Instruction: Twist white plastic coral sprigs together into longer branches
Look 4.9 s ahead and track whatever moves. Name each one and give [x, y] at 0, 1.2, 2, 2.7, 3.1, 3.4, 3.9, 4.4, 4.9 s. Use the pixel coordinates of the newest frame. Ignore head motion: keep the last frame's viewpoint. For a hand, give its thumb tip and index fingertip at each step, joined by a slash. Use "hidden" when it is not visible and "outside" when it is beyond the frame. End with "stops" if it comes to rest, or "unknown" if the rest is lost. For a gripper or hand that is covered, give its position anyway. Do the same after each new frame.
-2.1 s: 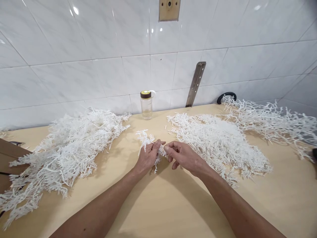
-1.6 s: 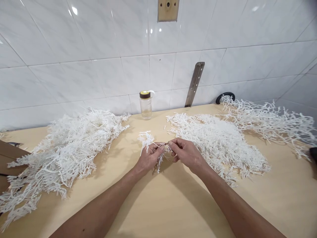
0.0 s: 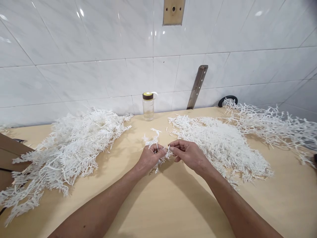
right hand: [171, 149]/[169, 148] [173, 150]/[172, 152] [174, 145]/[173, 149] [169, 152]/[167, 152] [170, 152]/[169, 154] [172, 152]/[170, 154] [191, 141]/[190, 142] [166, 149]/[167, 153] [170, 151]/[169, 154]

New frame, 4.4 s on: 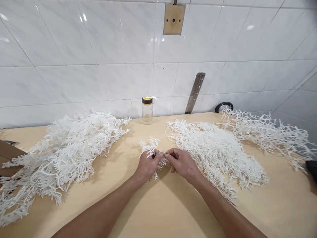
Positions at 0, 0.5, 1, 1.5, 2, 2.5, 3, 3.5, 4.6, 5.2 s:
right hand: [165, 154]/[166, 158] [169, 156]/[168, 159] [178, 146]/[178, 149] [167, 155]/[167, 158] [165, 157]/[166, 160] [167, 154]/[168, 155] [169, 148]/[167, 154] [164, 158]/[166, 159] [165, 155]/[165, 159] [165, 155]/[167, 161]

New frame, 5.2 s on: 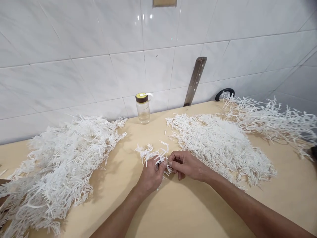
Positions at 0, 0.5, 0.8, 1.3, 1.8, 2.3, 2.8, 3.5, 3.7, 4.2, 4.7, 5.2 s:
right hand: [169, 163]/[172, 167] [177, 156]/[178, 159] [187, 149]/[185, 149] [171, 164]/[168, 165] [170, 170]/[169, 172] [181, 154]/[178, 154] [169, 165]/[169, 170] [169, 167]/[171, 171] [170, 166]/[168, 168] [171, 169]/[171, 172] [172, 160]/[174, 165] [167, 166]/[168, 171]

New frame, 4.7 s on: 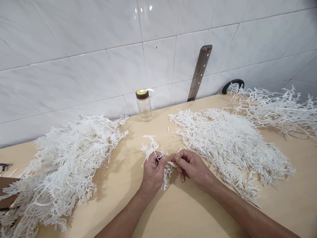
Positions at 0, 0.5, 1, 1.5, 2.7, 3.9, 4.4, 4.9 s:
white plastic coral sprig: [157, 155] [157, 154] [158, 155] [158, 156] [160, 156] [166, 155] stops
left hand: [167, 156]/[165, 162] [169, 157]/[168, 163] [170, 158]/[168, 163] [166, 154]/[168, 160] [169, 155]/[167, 165] [178, 166]/[175, 169] [177, 163]/[173, 169] [174, 164]/[172, 170]
right hand: [175, 158]/[177, 163] [170, 164]/[171, 169] [171, 164]/[174, 169] [189, 147]/[189, 148] [174, 162]/[173, 164] [179, 154]/[179, 159] [177, 157]/[177, 159] [175, 160]/[176, 164]

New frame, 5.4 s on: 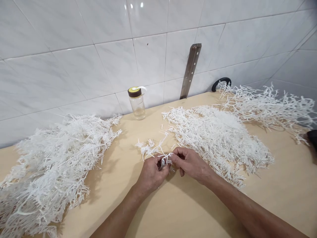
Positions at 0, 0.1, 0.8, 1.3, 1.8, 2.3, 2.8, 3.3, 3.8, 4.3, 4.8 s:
left hand: [167, 166]/[167, 169] [167, 166]/[169, 168] [169, 161]/[169, 165] [168, 158]/[162, 167] [165, 157]/[163, 165] [165, 161]/[162, 166] [165, 159]/[161, 167] [168, 157]/[165, 164] [168, 159]/[163, 167] [170, 159]/[166, 167] [168, 158]/[162, 167]
right hand: [169, 156]/[173, 163] [168, 159]/[173, 163] [170, 159]/[170, 162] [176, 151]/[176, 157] [183, 143]/[182, 144] [168, 159]/[169, 162] [168, 159]/[169, 162] [170, 157]/[170, 163] [169, 159]/[169, 163] [170, 159]/[170, 164] [172, 156]/[171, 160]

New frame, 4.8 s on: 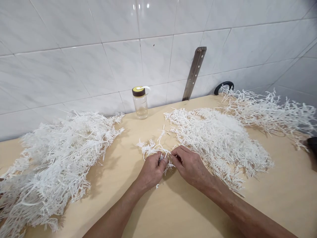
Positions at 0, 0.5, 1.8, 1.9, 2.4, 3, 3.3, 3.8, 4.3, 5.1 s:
right hand: [173, 156]/[172, 160] [183, 145]/[180, 146] [174, 159]/[174, 162] [179, 153]/[180, 155] [172, 157]/[170, 160] [172, 162]/[172, 167] [172, 163]/[173, 167] [172, 152]/[175, 161] [169, 161]/[173, 169] [170, 161]/[174, 169]

